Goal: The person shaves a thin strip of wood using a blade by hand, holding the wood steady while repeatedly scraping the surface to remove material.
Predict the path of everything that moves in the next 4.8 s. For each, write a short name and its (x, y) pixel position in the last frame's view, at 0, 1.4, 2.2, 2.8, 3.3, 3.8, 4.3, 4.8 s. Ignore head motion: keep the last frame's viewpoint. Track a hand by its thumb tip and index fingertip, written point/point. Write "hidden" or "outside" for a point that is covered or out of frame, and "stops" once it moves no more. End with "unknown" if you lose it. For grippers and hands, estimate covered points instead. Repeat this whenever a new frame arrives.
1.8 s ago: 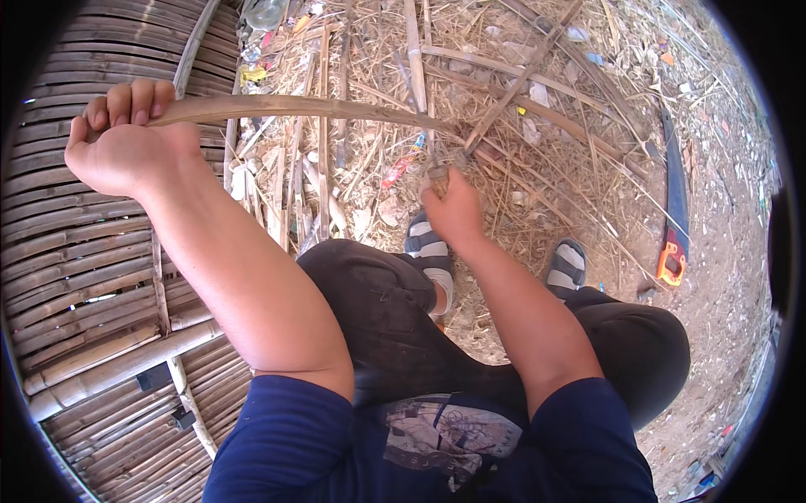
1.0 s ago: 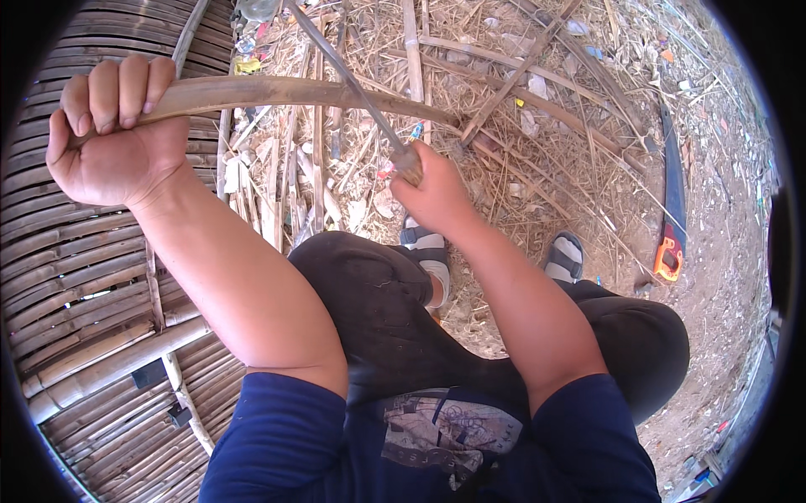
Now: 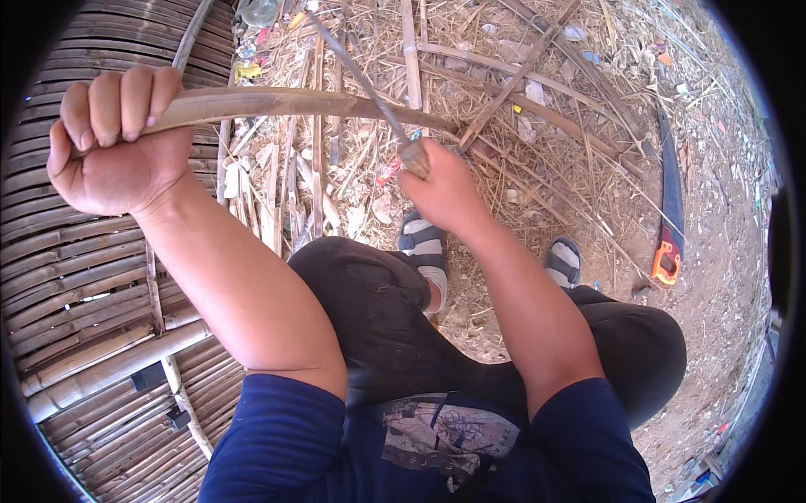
machete with wooden handle: (370, 92) (399, 117) (317, 131) (321, 130) (299, 119) (310, 136) (396, 130) (384, 140)
long flat bamboo strip: (296, 102) (278, 119) (251, 152) (239, 158) (247, 144) (247, 144) (263, 131) (263, 133)
right hand: (405, 176)/(409, 156) (423, 199)/(432, 183) (357, 205)/(366, 193) (357, 203)/(366, 188) (356, 195)/(365, 175) (365, 206)/(370, 185) (414, 197)/(423, 180) (415, 211)/(423, 187)

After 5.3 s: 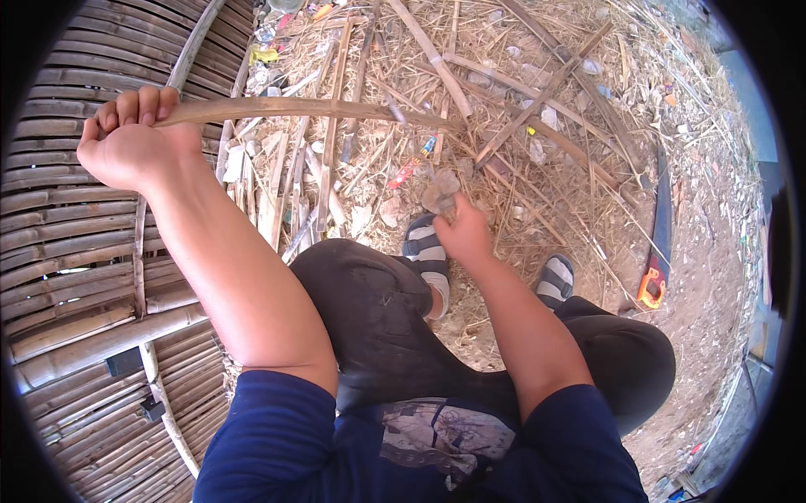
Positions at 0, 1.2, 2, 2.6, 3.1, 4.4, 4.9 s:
machete with wooden handle: (417, 146) (440, 162) (388, 102) (362, 109) (421, 122) (328, 116) (328, 116)
long flat bamboo strip: (315, 108) (323, 96) (323, 96) (326, 95) (316, 99) (294, 126) (288, 122)
left hand: (102, 120)/(114, 125) (96, 95)/(112, 100) (93, 93)/(111, 96) (89, 97)/(106, 101) (71, 117)/(82, 132) (38, 176)/(60, 199) (35, 172)/(61, 193)
right hand: (442, 222)/(453, 204) (470, 227)/(482, 210) (415, 191)/(425, 172) (403, 189)/(416, 172) (423, 190)/(435, 182) (373, 199)/(378, 179) (376, 204)/(383, 180)

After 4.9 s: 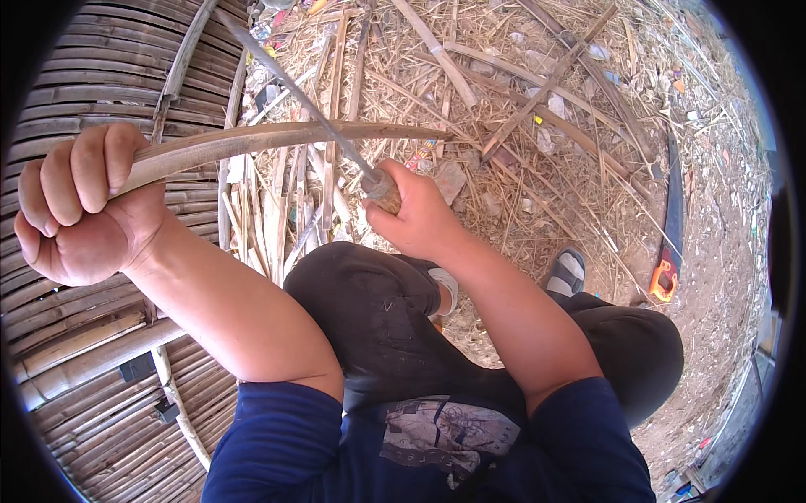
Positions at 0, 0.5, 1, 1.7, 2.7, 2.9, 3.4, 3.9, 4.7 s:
machete with wooden handle: (320, 118) (374, 84) (354, 31) outside outside outside outside outside (403, 2)
long flat bamboo strip: (271, 136) (259, 130) (224, 162) (401, 24) (442, 63) (434, 72) (418, 56) (379, 37) (251, 131)
right hand: (375, 207)/(381, 181) (391, 171)/(403, 151) (340, 154)/(355, 120) (383, 88)/(416, 72) (437, 54)/(454, 35) (425, 61)/(442, 43) (383, 83)/(411, 61) (347, 106)/(384, 86) (399, 142)/(429, 122)

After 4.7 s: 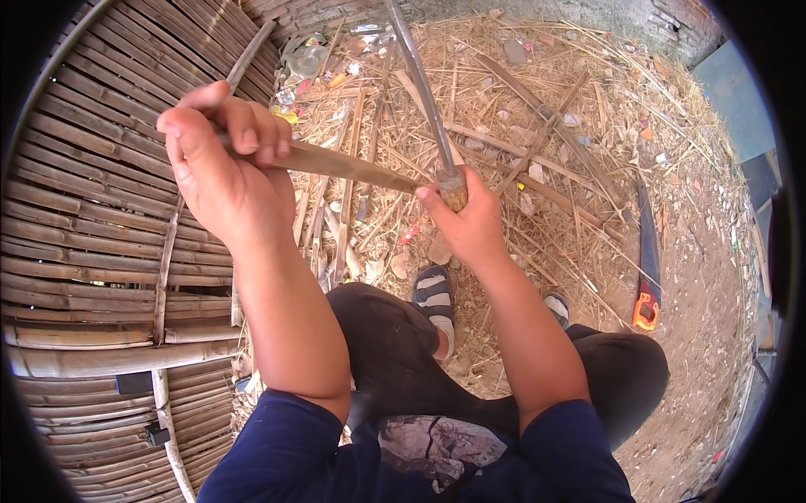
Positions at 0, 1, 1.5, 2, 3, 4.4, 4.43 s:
machete with wooden handle: (427, 101) (443, 206) (422, 203) (401, 190) (424, 205) (424, 200) (433, 208)
long flat bamboo strip: (353, 169) (374, 163) (365, 173) (357, 169) (367, 171) (386, 166) (386, 165)
left hand: (149, 145)/(223, 92) (160, 105)/(204, 102) (142, 142)/(189, 121) (153, 125)/(190, 125) (162, 110)/(190, 122) (205, 87)/(204, 113) (208, 85)/(207, 112)
right hand: (421, 195)/(439, 183) (446, 256)/(454, 246) (423, 257)/(432, 251) (412, 251)/(420, 240) (429, 259)/(437, 249) (427, 257)/(436, 248) (433, 260)/(443, 253)

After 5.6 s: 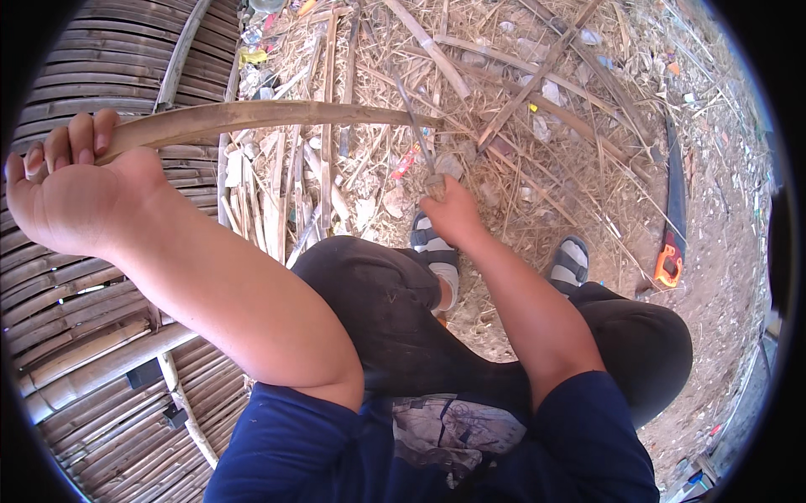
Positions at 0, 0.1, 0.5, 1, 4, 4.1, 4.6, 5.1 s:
machete with wooden handle: (417, 132) (380, 117) (400, 124) (438, 141) hidden hidden (597, 80) (648, 71)
long flat bamboo strip: (287, 113) (283, 112) (287, 110) (280, 119) (582, 140) (601, 170) (561, 238) (477, 220)
right hand: (425, 197)/(435, 184) (394, 196)/(405, 181) (406, 190)/(420, 179) (449, 200)/(460, 188) (728, 176)/(714, 148) (737, 213)/(726, 177) (648, 272)/(686, 215) (686, 209)/(708, 179)

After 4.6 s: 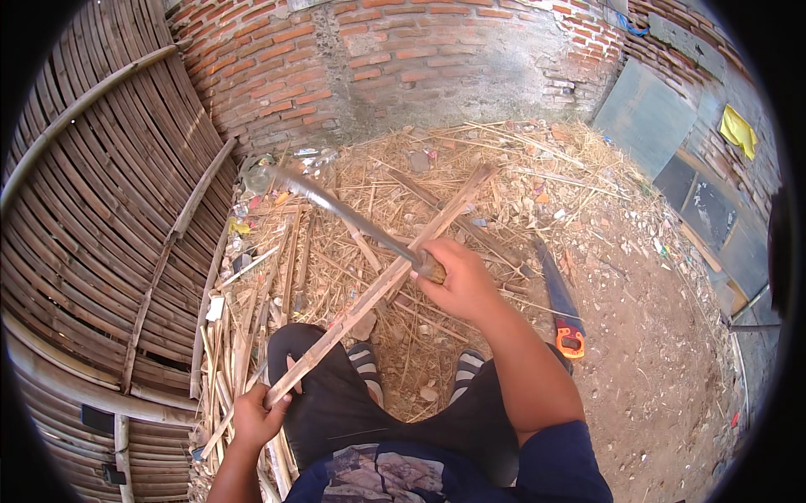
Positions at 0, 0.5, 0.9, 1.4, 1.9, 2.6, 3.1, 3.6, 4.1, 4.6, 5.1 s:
machete with wooden handle: (363, 225) (415, 214) (445, 192) (485, 186) (526, 180) (505, 178) (487, 182) (529, 191) (503, 187) (500, 180) (516, 182)
long flat bamboo strip: (382, 285) (351, 288) (347, 295) (339, 285) (282, 327) (319, 255) stops
short bamboo strip with pale band: (361, 241) (361, 241) (361, 241) (361, 241) (361, 241) (361, 241) (361, 241) (358, 233) (374, 217) (455, 267) (457, 239)
left hand: (289, 398)/(271, 405) (277, 421)/(259, 433) (272, 420)/(253, 430) (265, 404)/(246, 414) (264, 407)/(254, 419) (293, 290)/(267, 289) (350, 268)/(338, 270) (384, 266)/(366, 264) (386, 274)/(382, 270) (420, 327)/(419, 318) (404, 313)/(399, 293)
right hand: (418, 282)/(421, 252) (465, 264)/(470, 242) (477, 251)/(485, 234) (493, 235)/(502, 225) (506, 221)/(513, 224) (493, 219)/(501, 226) (479, 221)/(487, 228) (516, 235)/(523, 239) (492, 224)/(499, 231) (473, 216)/(483, 219) (470, 213)/(478, 208)

